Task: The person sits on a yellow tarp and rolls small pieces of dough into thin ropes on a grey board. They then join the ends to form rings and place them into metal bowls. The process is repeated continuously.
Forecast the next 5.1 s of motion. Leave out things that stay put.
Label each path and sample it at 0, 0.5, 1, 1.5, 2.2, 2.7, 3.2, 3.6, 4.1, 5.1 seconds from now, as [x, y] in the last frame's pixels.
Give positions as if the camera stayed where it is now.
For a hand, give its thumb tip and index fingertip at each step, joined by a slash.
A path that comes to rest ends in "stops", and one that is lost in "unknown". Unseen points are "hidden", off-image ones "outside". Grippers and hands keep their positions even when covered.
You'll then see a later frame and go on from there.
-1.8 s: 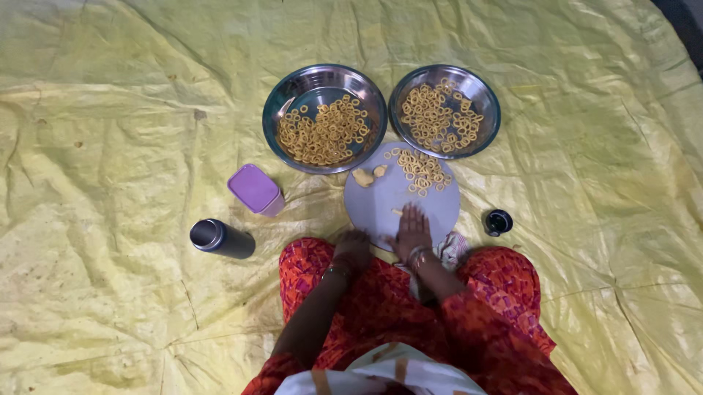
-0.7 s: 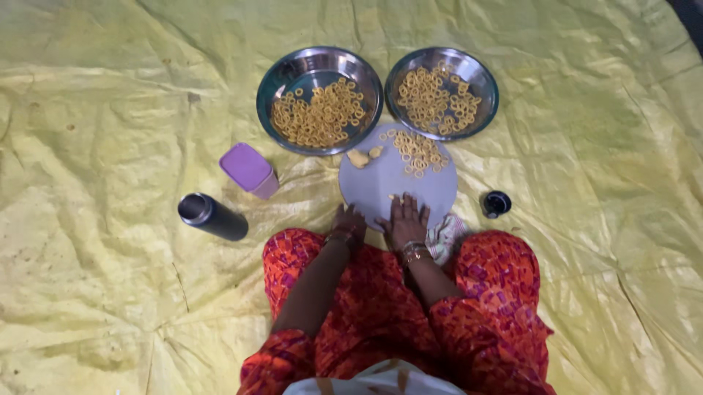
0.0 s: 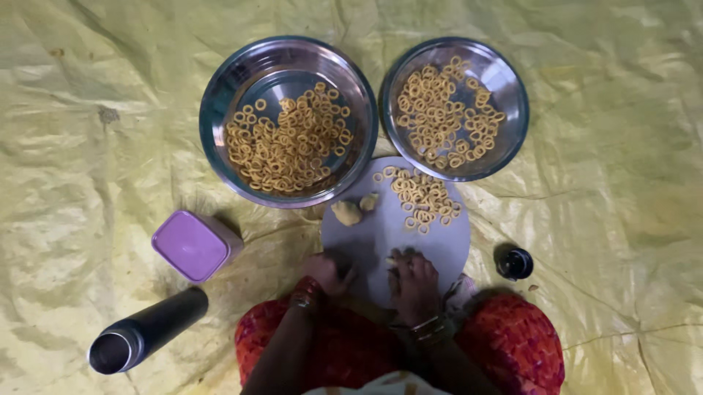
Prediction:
thin yellow dough rope: [394, 261] hidden hidden hidden hidden hidden [391, 204] [397, 219] [397, 209] [402, 212]
left hand: [357, 273]/[348, 271] [358, 238]/[357, 232] [360, 253]/[359, 222] [360, 257]/[360, 225] [363, 262]/[361, 227] [363, 255]/[360, 225] [360, 270]/[362, 227] [360, 262]/[363, 225] [363, 248]/[365, 224] [361, 251]/[362, 224]
right hand: [392, 277]/[396, 251] [375, 249]/[391, 216] [374, 219]/[395, 188] [379, 214]/[402, 185] [375, 237]/[387, 209] [372, 239]/[383, 207] [378, 234]/[397, 204] [376, 249]/[394, 223] [382, 237]/[405, 209] [384, 235]/[412, 206]

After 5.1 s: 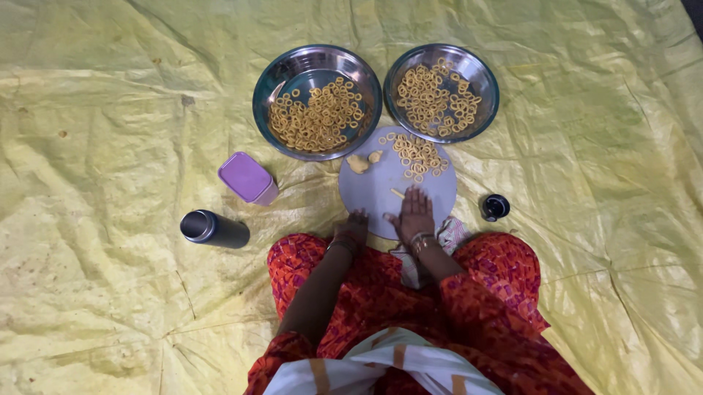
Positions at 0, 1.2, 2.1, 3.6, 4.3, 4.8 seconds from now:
thin yellow dough rope: [402, 195] [383, 189] [381, 190] [389, 204] [377, 195] [369, 190]
right hand: [387, 216]/[410, 191] [370, 202]/[387, 176] [374, 207]/[387, 180] [394, 207]/[391, 203] [365, 206]/[371, 184] [368, 209]/[372, 185]

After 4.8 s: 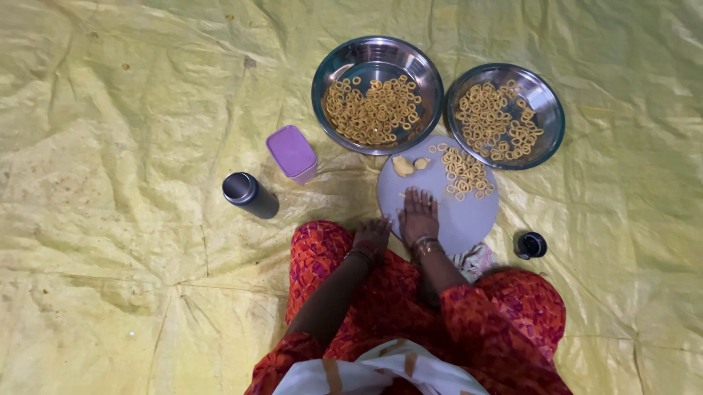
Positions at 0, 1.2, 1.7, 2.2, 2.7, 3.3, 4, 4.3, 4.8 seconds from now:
thin yellow dough rope: [405, 194] [421, 200] [425, 201] [427, 205] [428, 206] [441, 207] [424, 209] [413, 202] [414, 205]
left hand: [384, 247]/[390, 220] [388, 243]/[388, 230] [388, 238]/[388, 227] [388, 234]/[387, 225] stops
right hand: [400, 213]/[409, 190] [407, 218]/[430, 196] [410, 218]/[436, 197] [410, 225]/[438, 205] [410, 227]/[438, 205] [422, 227]/[450, 209] [429, 215]/[436, 213] [424, 208]/[424, 202] [407, 213]/[431, 190]

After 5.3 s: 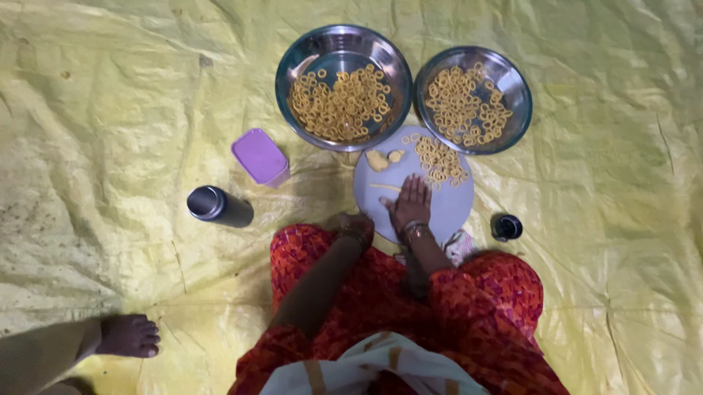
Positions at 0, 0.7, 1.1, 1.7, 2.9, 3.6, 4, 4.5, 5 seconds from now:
thin yellow dough rope: [393, 189] [395, 206] [396, 204] [394, 210] [396, 201] [393, 212] [393, 209] [380, 199] [387, 197]
left hand: [368, 227]/[367, 225] [374, 233]/[372, 221] [371, 225]/[374, 216] [369, 232]/[375, 215] [365, 239]/[373, 218] [365, 225]/[371, 213] [372, 216]/[366, 208] [360, 235]/[364, 217] [359, 245]/[366, 216]
right hand: [384, 201]/[411, 178] [386, 236]/[408, 204] [382, 231]/[410, 202] [384, 242]/[408, 209] [382, 221]/[406, 193] [380, 243]/[405, 213] [395, 239]/[401, 223] [375, 215]/[386, 187] [375, 211]/[394, 185]

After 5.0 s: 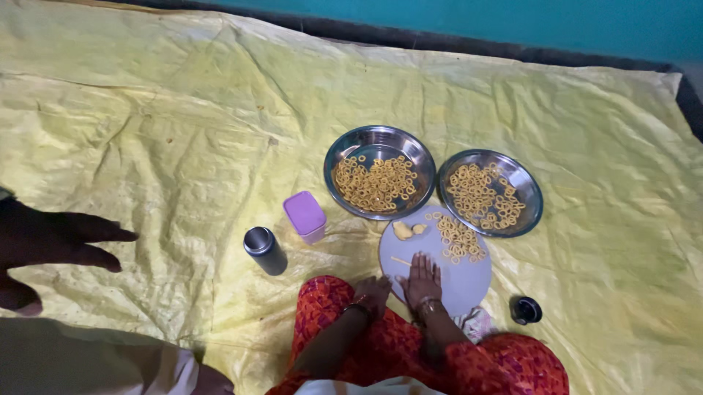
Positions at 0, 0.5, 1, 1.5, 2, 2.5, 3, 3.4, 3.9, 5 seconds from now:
thin yellow dough rope: [410, 264] [410, 266] [411, 260] [410, 261] [409, 269] [411, 276] [411, 272] [424, 274] stops
left hand: [380, 310]/[389, 283] [379, 315]/[389, 284] [383, 311]/[391, 279] [381, 312]/[390, 280] [381, 311]/[391, 280] [388, 290]/[386, 277] [380, 295]/[385, 278] [380, 298]/[385, 279] [383, 286]/[385, 271] [384, 281]/[388, 268]
right hand: [398, 277]/[417, 254] [401, 277]/[419, 256] [402, 266]/[420, 246] [401, 268]/[419, 247] [401, 287]/[416, 262] [396, 294]/[412, 266] [413, 287]/[416, 271] [429, 281]/[428, 273] [397, 279]/[414, 256] [397, 288]/[419, 264]

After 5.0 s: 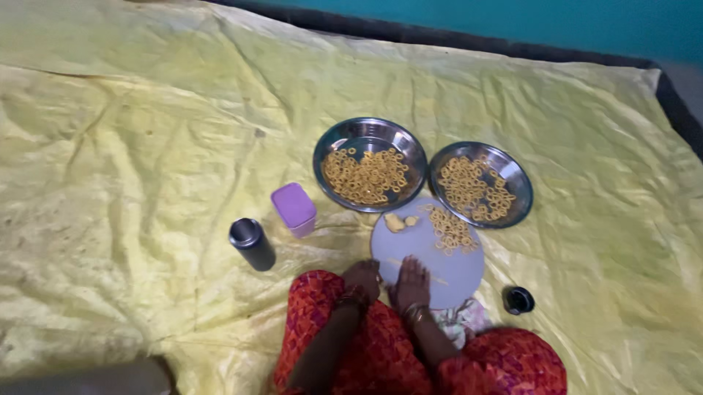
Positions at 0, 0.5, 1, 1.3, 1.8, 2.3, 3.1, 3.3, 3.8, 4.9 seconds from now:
thin yellow dough rope: [418, 272] [421, 269] [421, 285] [425, 284] [417, 275] [413, 281] [417, 265] [418, 271] [435, 275] [434, 268]
left hand: [374, 280]/[377, 266] [372, 282]/[376, 264] [379, 271]/[388, 256] [378, 269]/[382, 258] [380, 255]/[379, 256] [381, 248]/[381, 247] [382, 243]/[381, 243] [383, 243]/[382, 244] [384, 245]/[383, 245] [386, 250]/[386, 250]
right hand: [387, 286]/[409, 261] [390, 283]/[412, 256] [395, 296]/[410, 271] [387, 287]/[405, 264] [376, 286]/[398, 262] [370, 299]/[389, 266] [398, 272]/[405, 253] [437, 271]/[440, 264] [447, 291]/[452, 280] [388, 272]/[409, 253]

